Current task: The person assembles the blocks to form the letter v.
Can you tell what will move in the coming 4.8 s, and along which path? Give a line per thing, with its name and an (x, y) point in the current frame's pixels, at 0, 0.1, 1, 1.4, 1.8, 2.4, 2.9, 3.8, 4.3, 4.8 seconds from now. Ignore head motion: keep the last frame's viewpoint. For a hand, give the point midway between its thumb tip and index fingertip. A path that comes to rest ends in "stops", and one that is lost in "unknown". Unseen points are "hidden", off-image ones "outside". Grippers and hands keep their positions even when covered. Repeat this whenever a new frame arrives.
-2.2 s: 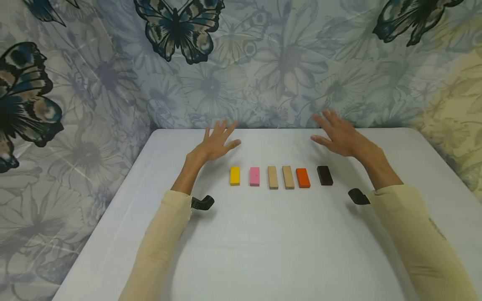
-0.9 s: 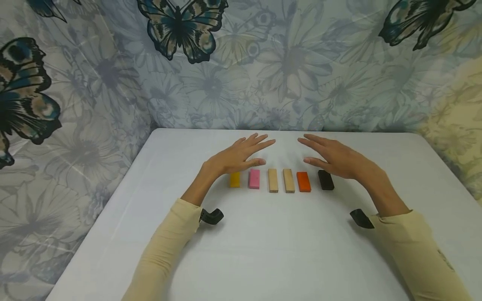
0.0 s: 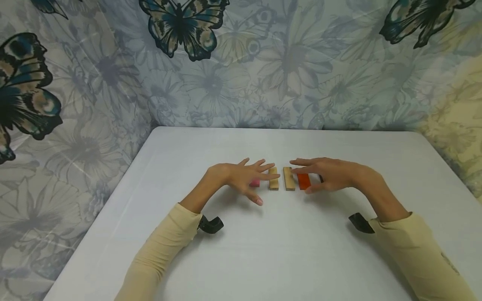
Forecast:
right hand: (304, 183) (303, 186) (306, 195) (302, 189) (304, 182) (301, 190) (301, 192) (297, 194) stops

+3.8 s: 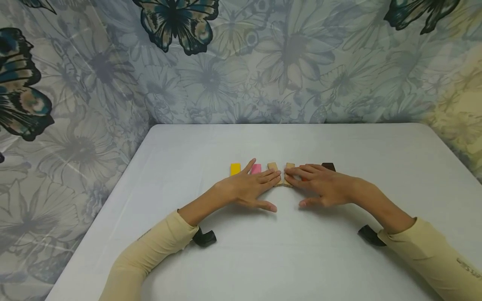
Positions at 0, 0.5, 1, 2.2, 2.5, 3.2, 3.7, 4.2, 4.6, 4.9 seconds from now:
orange block: (303, 166) (303, 166) (303, 166) (303, 166) (303, 166) (303, 166) (303, 166) (303, 166) (299, 175) (297, 175)
right hand: (299, 191) (299, 193) (299, 194) (304, 184) (310, 176) (304, 192) (309, 183) (311, 179) stops

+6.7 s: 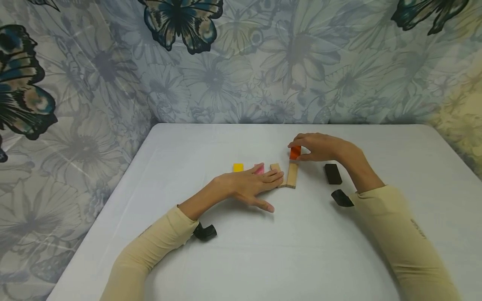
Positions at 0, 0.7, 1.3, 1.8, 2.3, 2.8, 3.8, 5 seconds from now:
right hand: (300, 155) (301, 158) (300, 161) (300, 163) (300, 163) (300, 162) (303, 158) (337, 176)

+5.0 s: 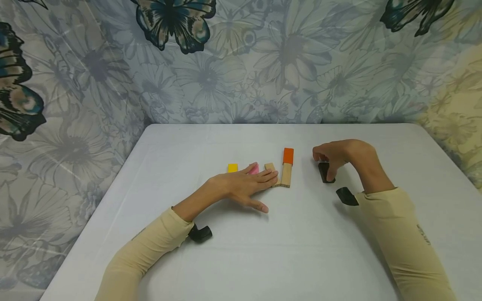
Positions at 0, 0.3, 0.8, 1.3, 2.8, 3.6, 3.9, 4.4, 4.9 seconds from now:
black block: (325, 172) (324, 172) (323, 172) (323, 171) (297, 133) (290, 141) stops
right hand: (330, 174) (331, 175) (330, 175) (332, 174) (300, 137) (296, 141) (295, 145) stops

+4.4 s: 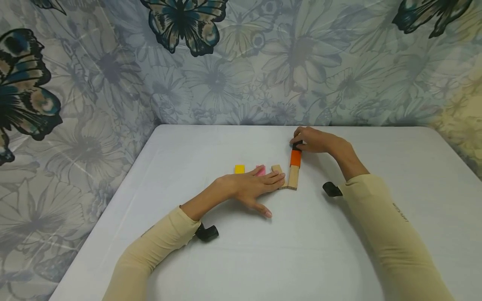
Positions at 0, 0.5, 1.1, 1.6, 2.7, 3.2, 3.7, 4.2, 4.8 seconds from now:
right hand: (301, 147) (300, 146) (300, 147) (301, 146) (304, 165) stops

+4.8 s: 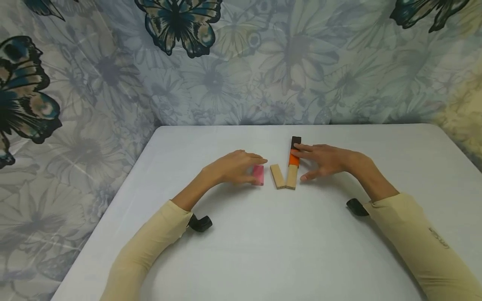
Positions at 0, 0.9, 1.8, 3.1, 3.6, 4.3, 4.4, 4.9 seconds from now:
pink block: (258, 176) (260, 164) (273, 156) stops
left hand: (269, 173) (268, 168) (280, 156) (280, 156) (280, 156) (280, 156) (280, 156) (280, 150)

